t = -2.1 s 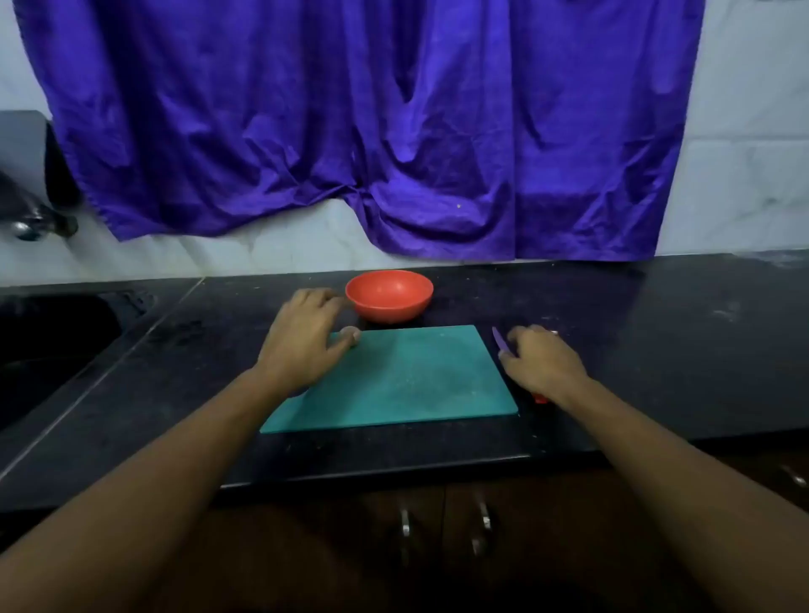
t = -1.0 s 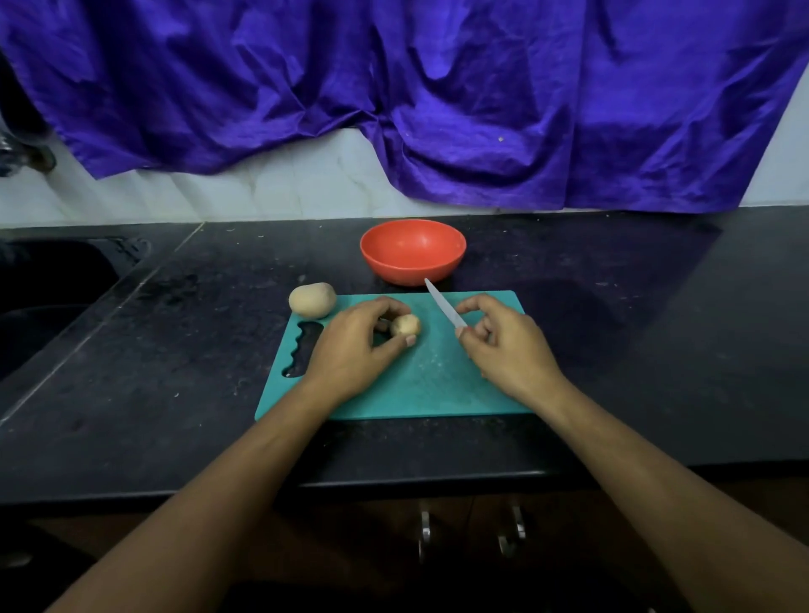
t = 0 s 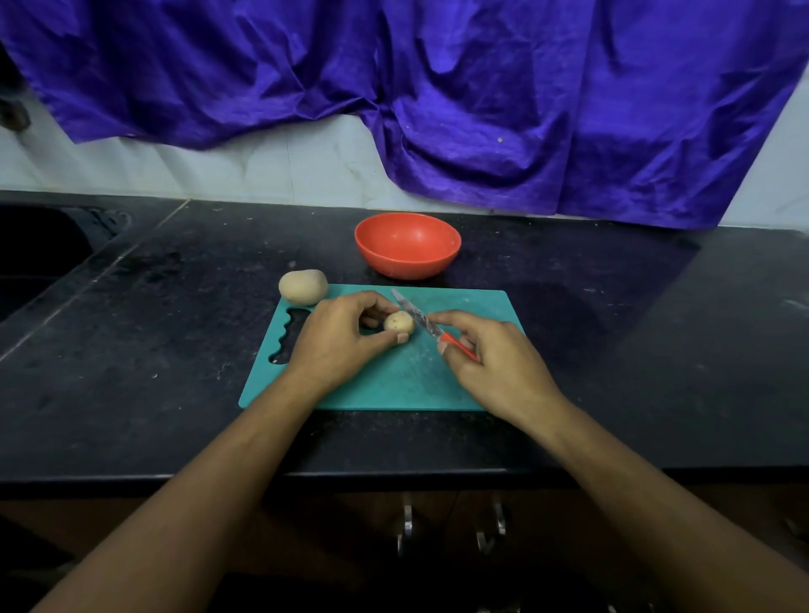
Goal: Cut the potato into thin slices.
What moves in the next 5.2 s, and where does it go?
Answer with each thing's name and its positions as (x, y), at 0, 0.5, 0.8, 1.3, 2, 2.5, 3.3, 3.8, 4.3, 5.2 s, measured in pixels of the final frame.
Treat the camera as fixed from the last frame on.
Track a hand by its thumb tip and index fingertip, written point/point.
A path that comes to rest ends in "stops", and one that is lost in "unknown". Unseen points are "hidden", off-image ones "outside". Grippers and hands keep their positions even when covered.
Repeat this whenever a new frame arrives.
red-handled knife: (432, 330) (426, 324) (408, 311) (416, 324) (421, 337) (439, 327) (423, 325) (400, 310) (427, 342) (414, 321)
right hand: (443, 338)/(429, 310) (436, 333)/(417, 303) (422, 318)/(399, 297) (433, 338)/(411, 306) (438, 355)/(415, 322) (448, 330)/(433, 314) (439, 332)/(416, 306) (419, 326)/(402, 303) (438, 350)/(417, 324) (437, 331)/(414, 311)

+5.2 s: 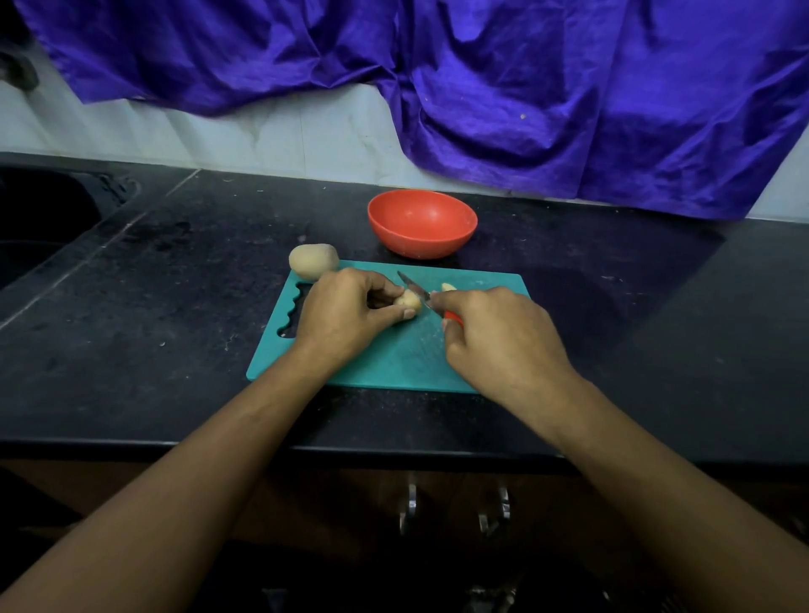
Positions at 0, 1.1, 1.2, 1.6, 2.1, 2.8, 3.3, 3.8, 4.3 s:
red-handled knife: (427, 300) (444, 317) (444, 316) (431, 305) (425, 300) (409, 288) (406, 294) (435, 326) (443, 305)
right hand: (450, 310)/(428, 290) (453, 327)/(433, 303) (456, 322)/(436, 301) (448, 316)/(427, 288) (444, 313)/(422, 288) (432, 312)/(416, 278) (428, 317)/(411, 290) (445, 333)/(426, 304) (456, 315)/(437, 285)

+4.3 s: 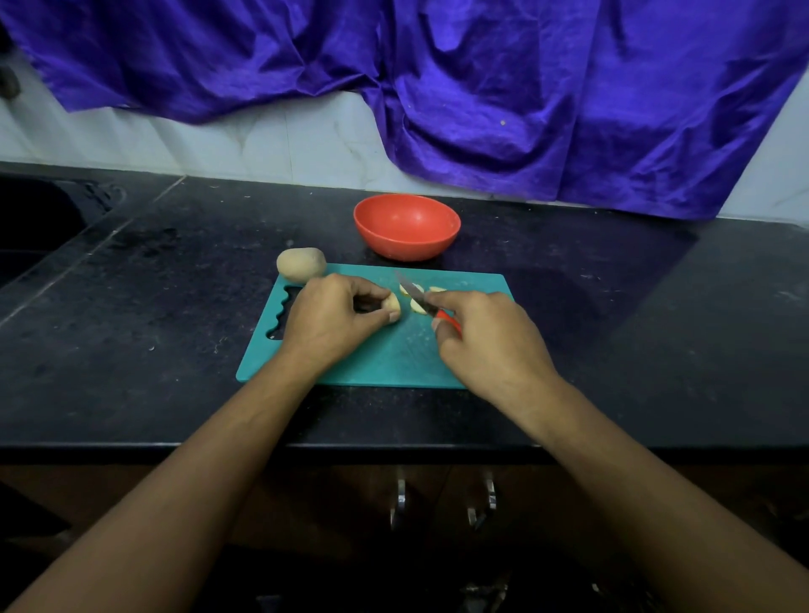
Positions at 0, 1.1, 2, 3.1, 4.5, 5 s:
red-handled knife: (427, 305) (390, 287) (387, 291) (417, 317) (429, 311) (428, 311)
right hand: (439, 313)/(421, 285) (414, 311)/(401, 285) (411, 320)/(394, 281) (427, 325)/(413, 300) (440, 323)/(425, 298) (439, 323)/(422, 297)

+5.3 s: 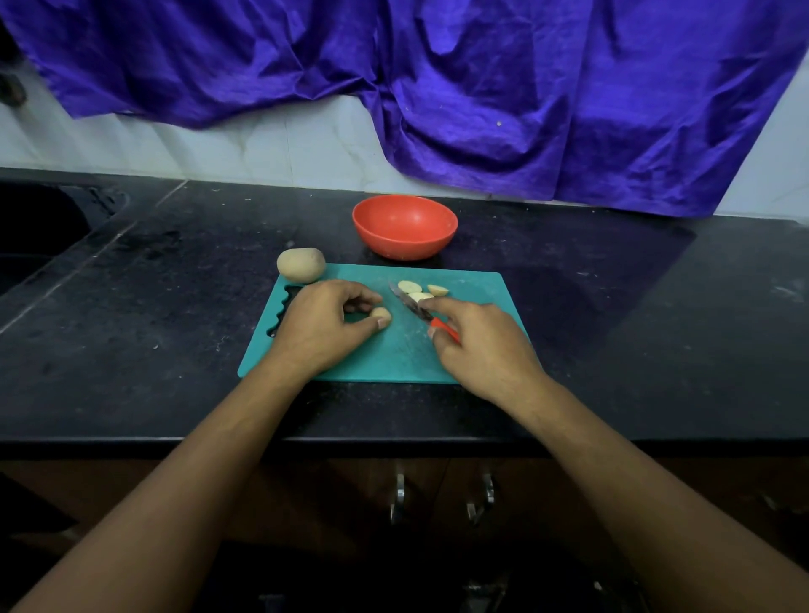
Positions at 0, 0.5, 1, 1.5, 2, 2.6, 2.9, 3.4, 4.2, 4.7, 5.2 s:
red-handled knife: (423, 313) (414, 318) (404, 315) (391, 306) (390, 325) (401, 321) (392, 316) (384, 324) (380, 312) (382, 322) (389, 324)
left hand: (387, 315)/(381, 300) (385, 318)/(373, 314) (384, 321)/(374, 317) (387, 320)/(374, 316) (382, 321)/(375, 315) (383, 322)/(374, 317) stops
right hand: (433, 324)/(421, 293) (428, 332)/(410, 306) (419, 324)/(392, 300) (415, 306)/(402, 313) (415, 359)/(392, 307) (413, 327)/(381, 303) (404, 323)/(379, 310) (398, 350)/(382, 306) (398, 329)/(385, 312) (400, 353)/(382, 309) (404, 335)/(378, 318)

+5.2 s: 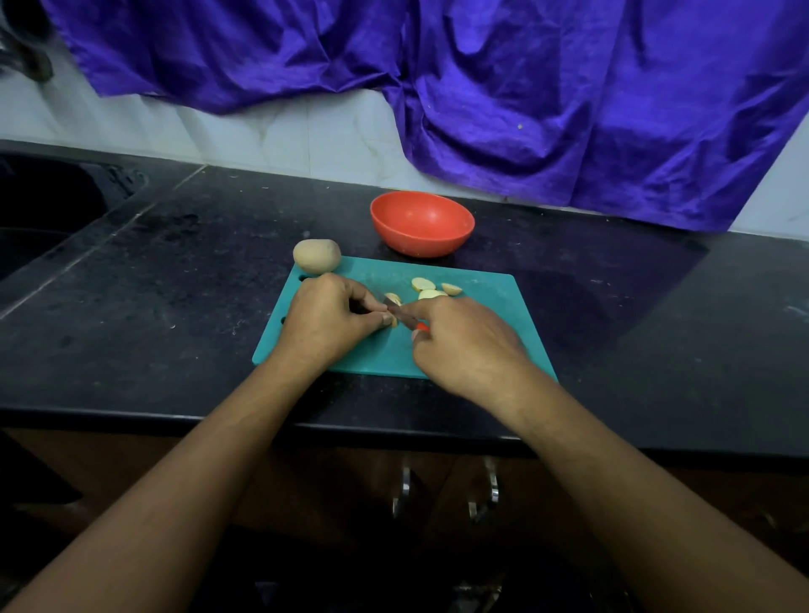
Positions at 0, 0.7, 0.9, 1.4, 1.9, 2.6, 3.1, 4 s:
red-handled knife: (406, 319) (389, 312) (393, 319) (403, 319) (383, 303) (423, 328) (430, 291) (440, 284)
left hand: (391, 317)/(387, 314) (385, 314)/(386, 317) (387, 314)/(386, 314) (386, 316)/(384, 313) (382, 317)/(383, 317) (383, 315)/(381, 312) (382, 314)/(383, 286) (411, 317)/(389, 298)
right hand: (420, 330)/(395, 311) (405, 346)/(390, 294) (410, 352)/(396, 299) (420, 332)/(396, 301) (403, 334)/(390, 298) (436, 340)/(416, 303) (442, 305)/(430, 280) (452, 304)/(441, 281)

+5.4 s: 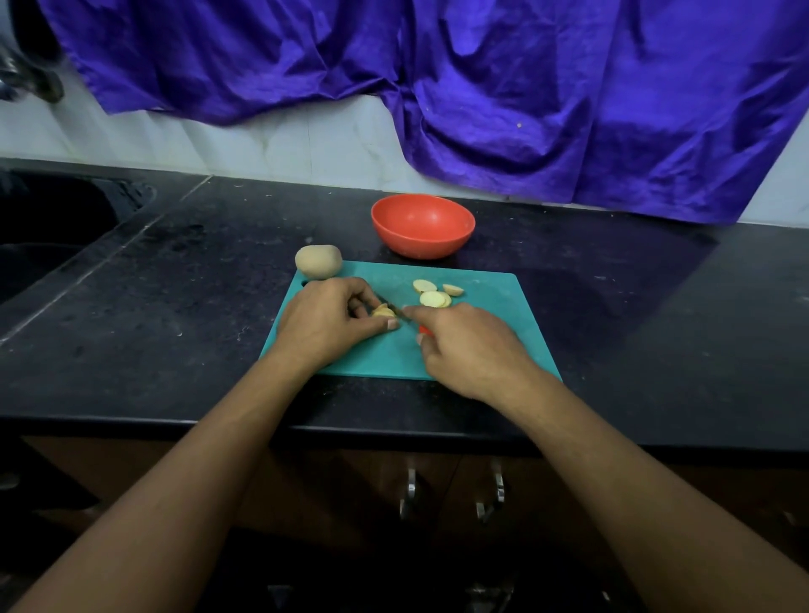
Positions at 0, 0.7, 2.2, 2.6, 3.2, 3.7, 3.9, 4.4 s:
red-handled knife: (407, 320) (401, 314) (393, 316) (378, 300) (384, 312) (399, 314) (384, 312) (379, 309)
left hand: (398, 320)/(376, 312) (390, 325)/(379, 314) (387, 325)/(375, 319) (384, 325)/(376, 318) stops
right hand: (420, 329)/(398, 301) (415, 326)/(398, 292) (406, 333)/(385, 303) (395, 326)/(381, 299) (397, 348)/(385, 302) (412, 327)/(393, 295) (400, 334)/(381, 296) (394, 339)/(384, 291)

